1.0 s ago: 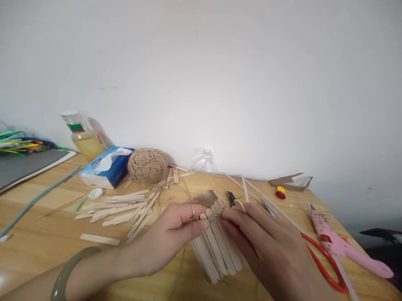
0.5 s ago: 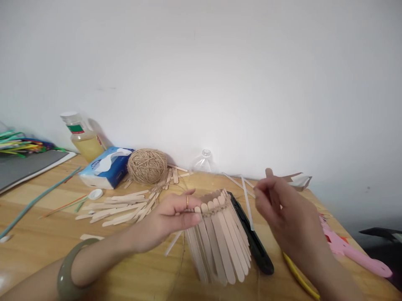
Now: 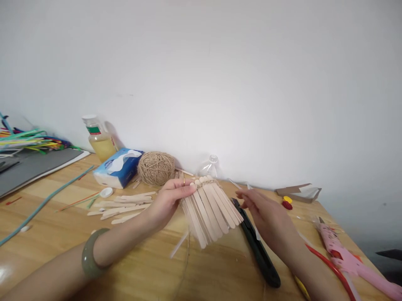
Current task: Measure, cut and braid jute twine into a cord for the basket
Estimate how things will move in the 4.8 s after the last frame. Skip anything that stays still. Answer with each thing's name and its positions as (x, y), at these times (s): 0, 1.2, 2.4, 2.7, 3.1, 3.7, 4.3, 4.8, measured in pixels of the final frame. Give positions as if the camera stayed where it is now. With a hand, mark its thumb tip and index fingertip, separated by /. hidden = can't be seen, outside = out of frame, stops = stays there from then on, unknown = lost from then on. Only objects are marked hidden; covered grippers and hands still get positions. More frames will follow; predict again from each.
popsicle stick basket: (209, 211) (214, 204) (231, 258) (227, 263) (229, 267) (228, 239) (226, 242) (227, 256)
left hand: (199, 187)/(201, 196) (195, 192)/(204, 197) outside/(227, 222) outside/(213, 215) outside/(220, 219) (225, 273)/(217, 208) (215, 281)/(224, 217) outside/(215, 217)
right hand: (246, 199)/(235, 196) (232, 216)/(229, 227) (225, 295)/(239, 229) outside/(253, 236) outside/(255, 229) (230, 262)/(236, 212) (227, 278)/(235, 219) (241, 274)/(231, 223)

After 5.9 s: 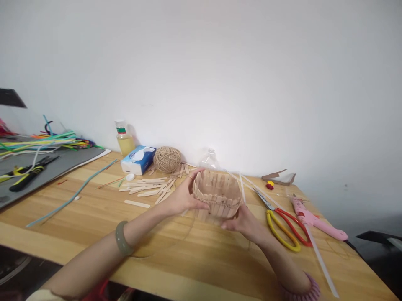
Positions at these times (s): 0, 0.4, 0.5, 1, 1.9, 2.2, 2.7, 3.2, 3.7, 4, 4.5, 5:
popsicle stick basket: (217, 195) (217, 196) (217, 199) (215, 198) (213, 193) (213, 192) (208, 186) (211, 184) (214, 185) (212, 189) (217, 196) (216, 195)
left hand: (213, 210)/(207, 167) (213, 217)/(208, 174) (214, 212)/(208, 176) (210, 205)/(204, 172) (217, 215)/(209, 176) (214, 210)/(205, 175) (208, 202)/(208, 178) (210, 207)/(215, 186) (204, 202)/(203, 169) (201, 199)/(197, 171) (171, 207)/(177, 209) (174, 204)/(176, 204)
right hand: (220, 223)/(222, 183) (224, 212)/(232, 178) (223, 211)/(230, 179) (224, 207)/(224, 190) (218, 213)/(218, 198) (220, 202)/(224, 210) (221, 198)/(221, 207) (224, 196)/(222, 201) (236, 191)/(228, 185) (235, 193)/(229, 195) (233, 204)/(227, 205) (240, 202)/(237, 209)

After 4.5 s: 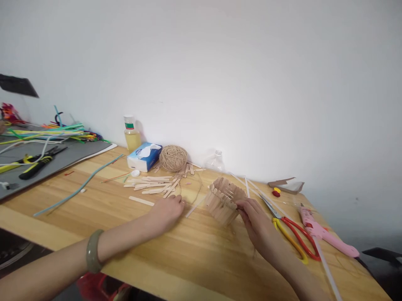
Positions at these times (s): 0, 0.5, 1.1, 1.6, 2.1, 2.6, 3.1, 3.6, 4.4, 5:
left hand: (176, 208)/(181, 209) (179, 205)/(181, 205) (213, 257)/(214, 254) (212, 252)/(219, 246) (212, 250)/(214, 258) (208, 251)/(204, 260) (172, 199)/(172, 204) (176, 215)/(174, 216) (212, 103)/(210, 105) (181, 163)/(184, 146)
right hand: (241, 210)/(234, 210) (250, 209)/(245, 216) (211, 244)/(212, 271) (216, 242)/(199, 281) (215, 242)/(205, 282) (211, 245)/(199, 273) (208, 262)/(210, 280) (215, 246)/(223, 272) (190, 150)/(190, 143) (218, 109)/(214, 116)

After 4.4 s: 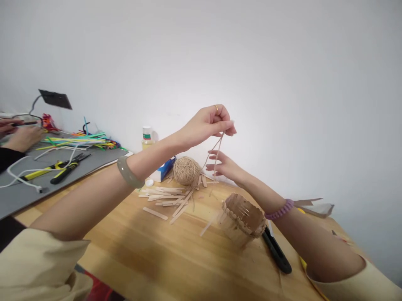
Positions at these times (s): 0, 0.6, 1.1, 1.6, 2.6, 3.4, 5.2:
ball of jute twine: (187, 171) (190, 167) (191, 166) (186, 166) (189, 173) (188, 161) (259, 148)
left hand: (236, 123)/(233, 125) (194, 176)/(197, 158) (196, 172)/(196, 160) (202, 179)/(205, 181) (204, 175)/(205, 167) (191, 159)/(185, 148) unknown
right hand: (206, 166)/(206, 157) (235, 124)/(231, 130) (259, 93)/(254, 104) (280, 102)/(272, 112) (349, 167)/(336, 160) (197, 175)/(204, 153) (283, 153)/(275, 144)

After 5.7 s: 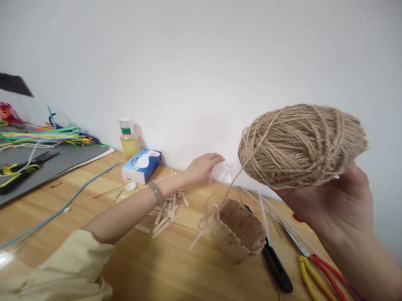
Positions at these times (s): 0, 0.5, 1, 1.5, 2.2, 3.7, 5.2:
ball of jute twine: (301, 146) (291, 153) (283, 165) (269, 171) (250, 167) (164, 153) (238, 130)
pile of wooden popsicle sticks: (167, 209) (167, 209) (163, 198) (165, 192) (166, 211) stops
clear plastic bottle top: (224, 172) (208, 172) (207, 169) stops
left hand: (214, 167)/(225, 162) (211, 167)/(216, 170) (146, 251)/(172, 199) (160, 201)/(169, 181) (205, 185)/(209, 164) (145, 151)/(159, 144) (199, 127)/(232, 127)
right hand: (330, 155)/(327, 137) (320, 160)/(310, 148) (305, 173)/(297, 159) (294, 177)/(284, 161) (276, 168)/(260, 162) (309, 121)/(311, 116) (242, 188)/(231, 167)

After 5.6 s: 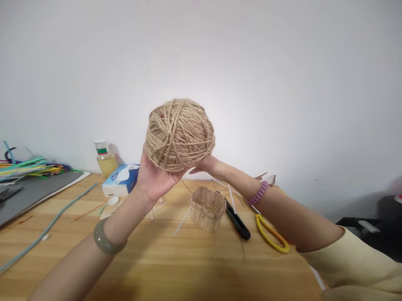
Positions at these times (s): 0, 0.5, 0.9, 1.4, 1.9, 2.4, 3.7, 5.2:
ball of jute twine: (180, 135) (178, 142) (154, 141) (121, 153) (137, 139) (153, 140) (141, 159) (161, 183)
left hand: (154, 138)/(176, 134) (156, 143)/(174, 139) (139, 145)/(149, 139) (109, 156)/(118, 150) (125, 142)/(132, 136) (157, 152)/(134, 134) (124, 159)/(135, 155) (154, 174)/(159, 172)
right hand: (183, 167)/(177, 152) (213, 129)/(209, 131) (249, 106)/(239, 106) (380, 90)/(368, 92) unknown

